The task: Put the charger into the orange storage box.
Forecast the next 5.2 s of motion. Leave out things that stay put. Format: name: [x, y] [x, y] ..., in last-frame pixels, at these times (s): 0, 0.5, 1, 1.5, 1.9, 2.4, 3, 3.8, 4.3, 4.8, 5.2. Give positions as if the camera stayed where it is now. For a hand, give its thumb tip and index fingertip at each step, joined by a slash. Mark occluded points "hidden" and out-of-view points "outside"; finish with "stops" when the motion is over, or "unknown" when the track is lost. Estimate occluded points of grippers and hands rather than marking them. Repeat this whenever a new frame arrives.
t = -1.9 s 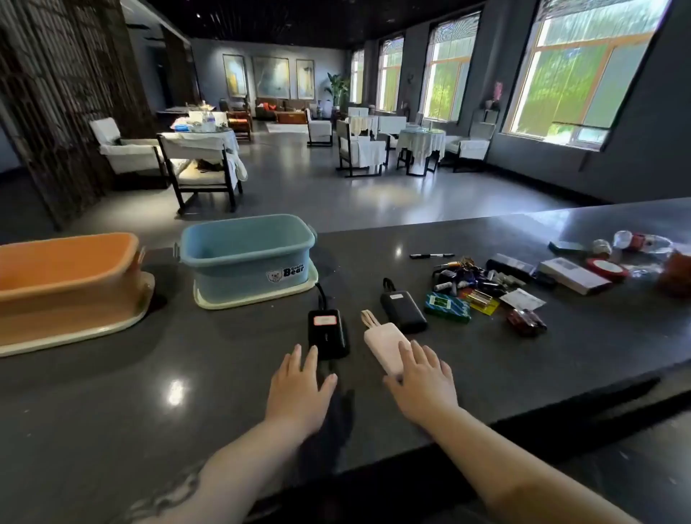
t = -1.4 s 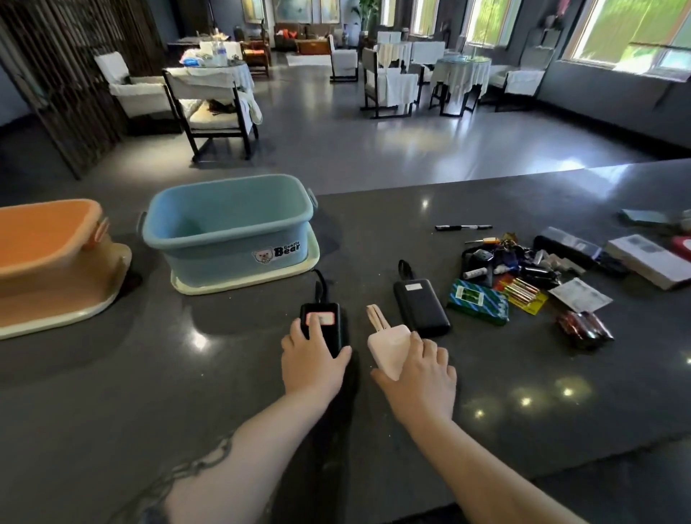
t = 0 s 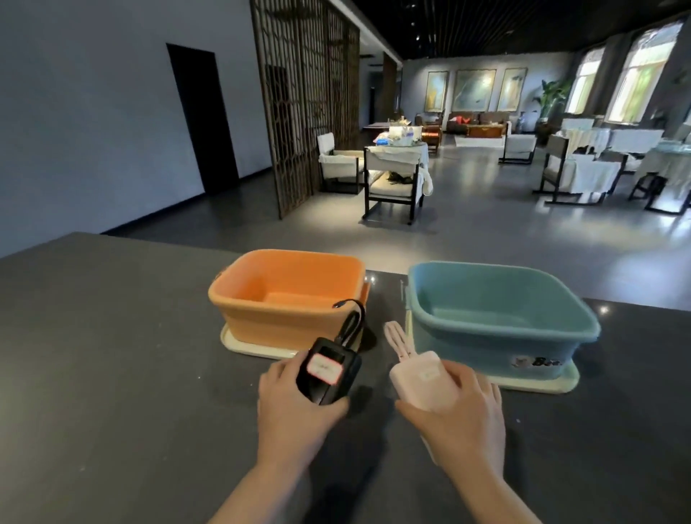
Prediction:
black power bank with red-edged label: [325, 374] [253, 254] [280, 289] [281, 303] [278, 299] [263, 300] stops
pink power bank: [428, 387] [307, 259] [305, 248] [300, 264] [295, 267] [280, 292] [267, 299] [269, 281] [265, 282] [259, 276] [253, 269]
left hand: [344, 403]/[316, 350] [260, 275]/[254, 239] [274, 305]/[288, 285] [270, 316]/[287, 295] [266, 306]/[282, 291] [242, 276]/[251, 267] [244, 280]/[253, 272] [239, 275]/[248, 269] [241, 274]/[250, 271] [238, 274]/[246, 272] [311, 295]/[318, 285]
right hand: [397, 404]/[439, 361] [290, 271]/[325, 247] [293, 263]/[320, 239] [288, 283]/[313, 256] [285, 287]/[309, 258] [263, 292]/[301, 282] [278, 301]/[263, 283] [275, 300]/[283, 277] [270, 295]/[278, 282] [270, 288]/[274, 281] [341, 297]/[350, 282]

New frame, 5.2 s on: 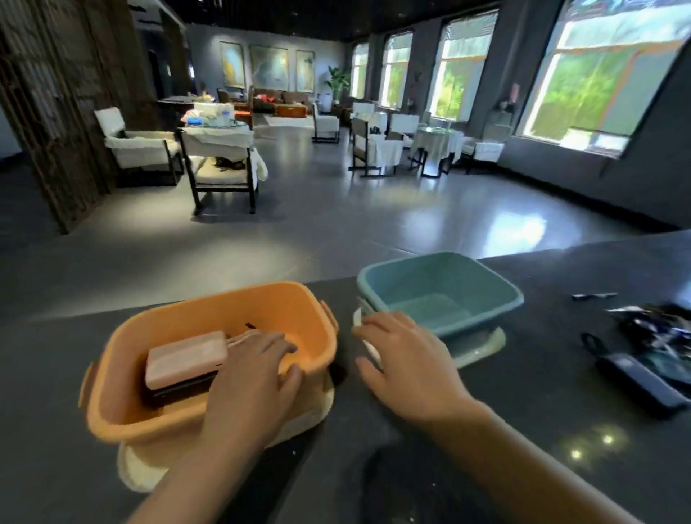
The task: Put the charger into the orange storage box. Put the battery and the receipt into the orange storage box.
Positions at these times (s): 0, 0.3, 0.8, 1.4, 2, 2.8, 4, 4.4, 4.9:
left hand: [299, 363]/[299, 344] [492, 437]/[490, 412] outside outside outside outside outside outside outside
right hand: [358, 355]/[351, 329] [593, 432]/[585, 391] outside outside outside outside outside outside outside

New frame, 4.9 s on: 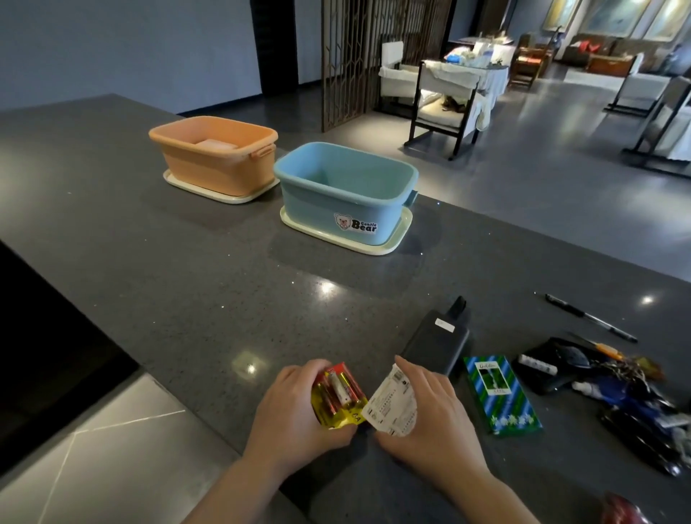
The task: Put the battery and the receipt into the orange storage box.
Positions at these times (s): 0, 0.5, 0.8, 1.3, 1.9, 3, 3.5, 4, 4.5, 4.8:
yellow battery pack: [338, 395] [186, 326] [90, 262] [96, 171] [133, 105] [183, 104] [239, 152] [245, 164] stops
white paper receipt: [393, 403] [271, 339] [183, 281] [188, 196] [207, 129] [235, 154] [236, 149] hidden hidden hidden
left hand: [360, 433]/[339, 366] [215, 356]/[202, 311] [120, 293]/[120, 254] [116, 196]/[118, 173] [150, 128]/[149, 109] [193, 124]/[204, 110] [238, 170]/[256, 157] [244, 177]/[263, 167] [188, 120]/[190, 113] [201, 163]/[210, 156]
right hand: [374, 435]/[394, 350] [245, 362]/[273, 303] [154, 299]/[191, 253] [163, 208]/[197, 176] [189, 137]/[216, 114] [236, 151]/[246, 136] [238, 149]/[232, 140] [238, 150]/[233, 145] [212, 143]/[220, 135] [220, 174]/[239, 168]

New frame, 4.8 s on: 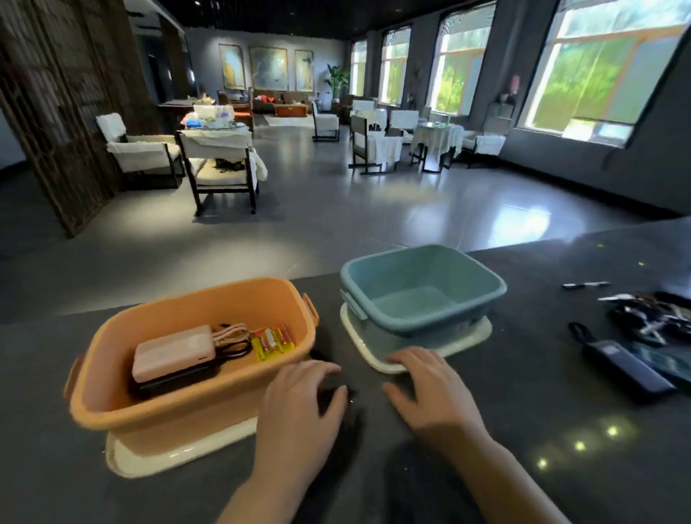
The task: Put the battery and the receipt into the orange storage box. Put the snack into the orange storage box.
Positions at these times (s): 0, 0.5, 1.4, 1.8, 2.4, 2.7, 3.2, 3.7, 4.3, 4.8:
green and blue striped packet: [665, 362] [665, 362] [665, 362] [668, 363] [672, 366] outside outside outside outside [103, 360]
red shrink-wrapped pack: hidden outside outside outside outside outside [668, 465] outside [338, 406] [280, 328]
left hand: [346, 388]/[342, 367] outside outside outside/[654, 341] outside/[649, 340] outside/[672, 347] outside outside outside/[152, 500] [141, 376]/[75, 324]
right hand: [381, 381]/[384, 353] outside outside outside outside outside outside/[668, 433] outside/[537, 503] [327, 451]/[329, 374] [250, 356]/[274, 303]

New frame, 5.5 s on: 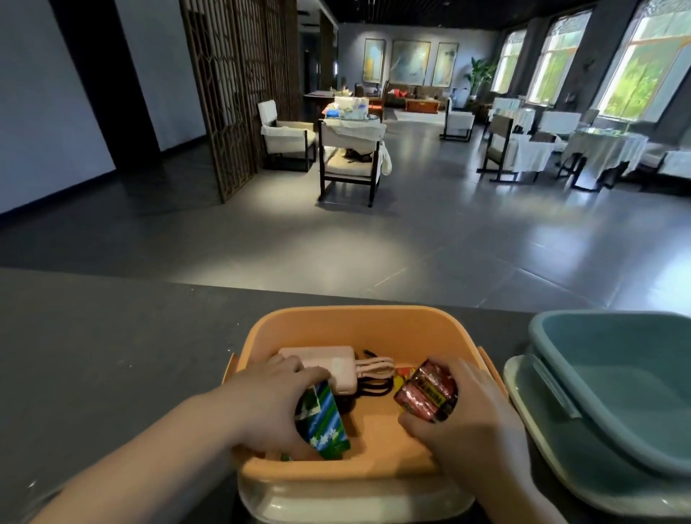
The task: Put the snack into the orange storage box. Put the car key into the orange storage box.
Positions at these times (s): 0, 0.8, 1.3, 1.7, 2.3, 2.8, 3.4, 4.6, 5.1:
green and blue striped packet: [320, 421] [336, 444] [329, 440] [329, 440] [329, 440] [329, 440] hidden hidden hidden
red shrink-wrapped pack: [428, 391] [425, 393] [381, 384] [294, 429] [292, 432] [292, 432] [292, 432] hidden hidden
left hand: [322, 458]/[332, 372] [323, 447]/[363, 428] [337, 389]/[344, 370] [256, 369]/[271, 340] [264, 374]/[279, 348] [265, 374]/[280, 351] outside/[635, 501] unknown
right hand: [394, 422]/[422, 362] [392, 424]/[413, 362] [360, 419]/[366, 355] [288, 456]/[275, 406] [326, 414]/[355, 420] [311, 426]/[343, 442] outside unknown

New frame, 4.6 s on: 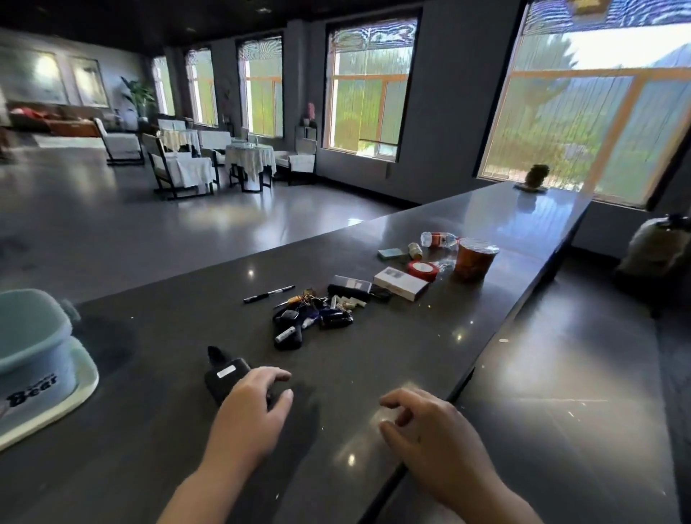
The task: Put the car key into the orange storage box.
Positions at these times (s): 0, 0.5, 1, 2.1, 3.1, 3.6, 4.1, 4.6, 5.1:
wide black car key fob: [287, 333] [287, 333] [287, 333] [299, 349] outside hidden hidden hidden outside
slim glossy black car key fob: [335, 320] [335, 320] [335, 320] [337, 337] outside outside hidden outside outside
white cylindrical battery: [285, 334] [285, 334] [279, 329] [279, 353] [279, 353] hidden hidden hidden hidden
left hand: [290, 389]/[292, 375] [298, 339]/[296, 326] [283, 327]/[282, 323] [313, 350]/[280, 334] outside unknown
right hand: [378, 424]/[375, 403] [354, 343]/[350, 334] [344, 320]/[331, 302] [334, 343]/[329, 324] outside outside unknown

